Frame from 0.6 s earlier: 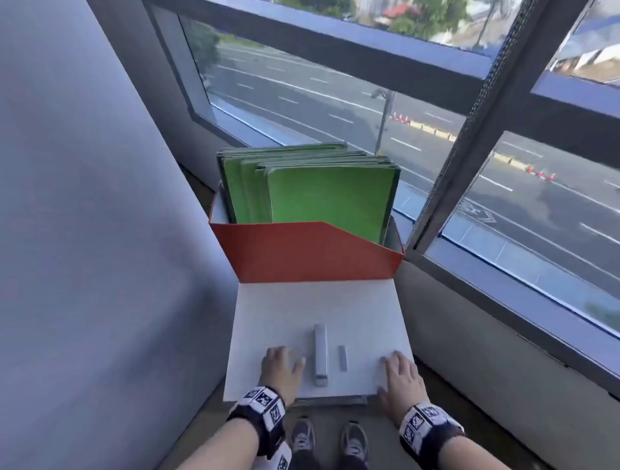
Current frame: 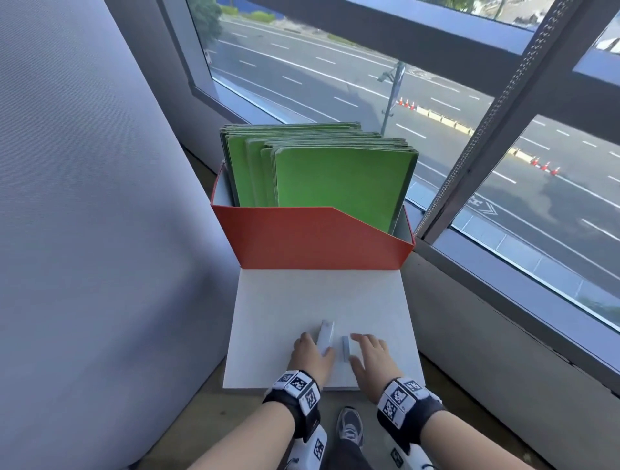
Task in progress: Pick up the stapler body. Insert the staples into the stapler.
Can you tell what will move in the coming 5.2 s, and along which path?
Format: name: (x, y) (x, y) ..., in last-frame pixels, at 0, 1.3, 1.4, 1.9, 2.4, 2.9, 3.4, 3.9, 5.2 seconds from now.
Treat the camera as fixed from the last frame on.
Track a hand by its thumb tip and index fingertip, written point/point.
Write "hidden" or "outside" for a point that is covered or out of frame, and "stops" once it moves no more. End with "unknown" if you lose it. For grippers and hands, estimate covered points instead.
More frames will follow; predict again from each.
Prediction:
white stapler: (325, 339) (323, 331) (325, 333) (325, 343) (329, 336) (322, 336) (319, 331) (320, 333) (320, 327)
silver strip of staples: (346, 348) (346, 348) (346, 348) (346, 348) (346, 348) (346, 348) (346, 348) (340, 317) (321, 342)
left hand: (330, 346)/(313, 343) (324, 333)/(336, 326) (326, 334)/(339, 328) (321, 344)/(334, 340) (327, 349)/(345, 340) (315, 342)/(332, 336) (315, 335)/(328, 326) (312, 333)/(328, 327) (315, 326)/(328, 319)
right hand: (351, 354)/(352, 332) (323, 348)/(330, 299) (324, 347)/(332, 303) (334, 296)/(337, 305) (319, 267)/(333, 273) (336, 277)/(340, 286) (346, 355)/(344, 330) (346, 313)/(349, 312) (327, 337)/(324, 331)

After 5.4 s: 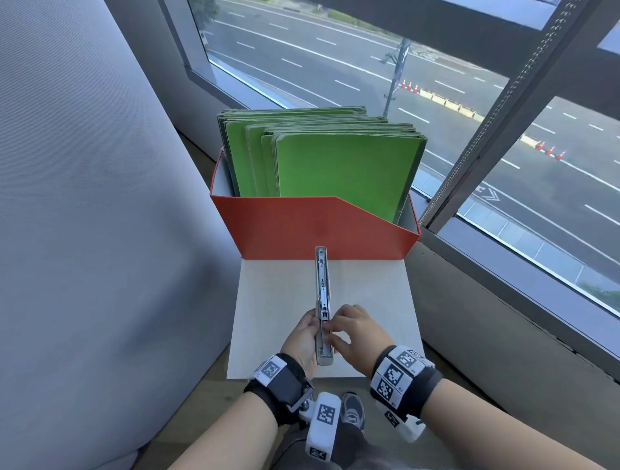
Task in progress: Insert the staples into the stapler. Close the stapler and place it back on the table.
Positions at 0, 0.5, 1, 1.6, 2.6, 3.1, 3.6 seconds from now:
white stapler: (323, 319) (330, 326) (335, 330) (331, 330) (332, 320) (351, 293) (380, 281)
left hand: (318, 320)/(332, 310) (321, 326)/(337, 321) (326, 335)/(341, 329) (325, 319)/(336, 317) (339, 311)/(342, 309) (356, 296)/(356, 295) (385, 285)/(382, 287)
right hand: (329, 332)/(325, 327) (350, 262)/(348, 262) (342, 252)/(340, 260) (329, 306)/(326, 295) (334, 333)/(334, 333) (352, 309)/(350, 290) (386, 292)/(375, 282)

